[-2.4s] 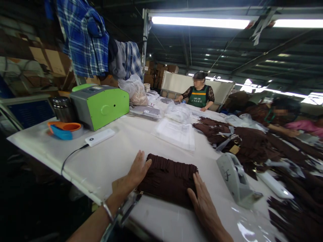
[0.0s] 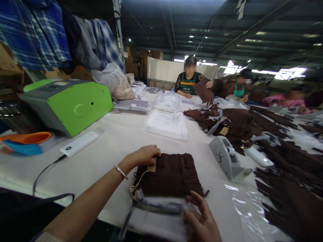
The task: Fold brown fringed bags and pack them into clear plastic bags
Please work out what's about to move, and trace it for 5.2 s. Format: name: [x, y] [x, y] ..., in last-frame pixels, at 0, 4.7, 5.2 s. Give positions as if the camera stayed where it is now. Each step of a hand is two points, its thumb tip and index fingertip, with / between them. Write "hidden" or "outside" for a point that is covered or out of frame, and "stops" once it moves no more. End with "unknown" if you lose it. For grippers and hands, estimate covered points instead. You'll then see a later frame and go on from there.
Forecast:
brown fringed bag with tag and strap: [168, 177] [167, 165] [167, 165]

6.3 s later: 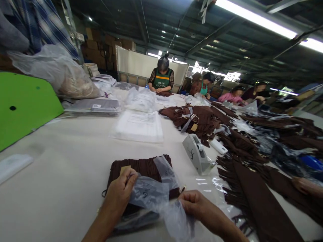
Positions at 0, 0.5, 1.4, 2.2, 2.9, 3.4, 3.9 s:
small flat clear plastic pouch: [149, 193] [145, 190] [142, 181] [146, 180] [141, 180] [148, 179] [148, 179]
small crumpled clear plastic pouch: [166, 171] [166, 169] [191, 143] [178, 142] stops
loose thin translucent plastic bag: [177, 220] [229, 215] [229, 215] hidden hidden hidden hidden
left hand: [135, 173]/[136, 180] [133, 175]/[132, 175] [125, 175]/[134, 171] [131, 175]/[130, 176] [132, 175]/[133, 169] [144, 196]/[145, 169] [140, 191]/[140, 165]
right hand: [180, 205]/[182, 215] [175, 182]/[176, 180] [192, 150]/[188, 148] [153, 161]/[147, 159] [139, 194]/[135, 171] [153, 161]/[150, 150] [163, 176]/[155, 157]

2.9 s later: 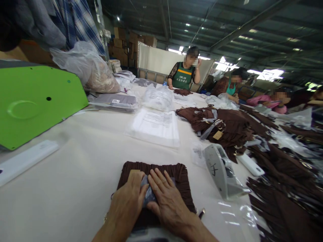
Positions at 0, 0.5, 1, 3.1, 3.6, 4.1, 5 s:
large clear printed packing bag: [155, 126] [155, 126] [155, 126] [155, 121] [157, 119] [154, 123] [156, 127]
left hand: [143, 183]/[144, 176] [155, 212]/[158, 180] [150, 204]/[153, 174] unknown
right hand: [149, 206]/[147, 179] [168, 172]/[165, 156] [179, 195]/[171, 168] [157, 142]/[163, 139] [163, 137]/[162, 136] [162, 141]/[162, 139] [189, 147]/[188, 146]

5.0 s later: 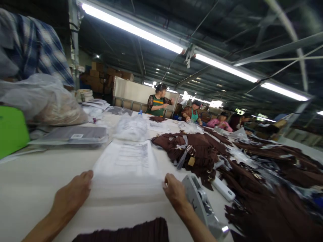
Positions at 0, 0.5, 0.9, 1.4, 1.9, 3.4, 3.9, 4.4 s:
brown fringed bag with tag and strap: [126, 234] [126, 234] [126, 234] [126, 234] outside hidden hidden outside
large clear printed packing bag: [127, 168] [123, 177] [117, 188] [115, 189] [114, 196] hidden hidden outside
left hand: [89, 184]/[91, 184] [93, 190]/[90, 194] [84, 218]/[80, 232] [84, 224]/[90, 235] outside unknown
right hand: [166, 184]/[165, 184] [159, 190]/[166, 189] [152, 203]/[161, 201] [151, 207]/[160, 201] [154, 207]/[163, 201] unknown

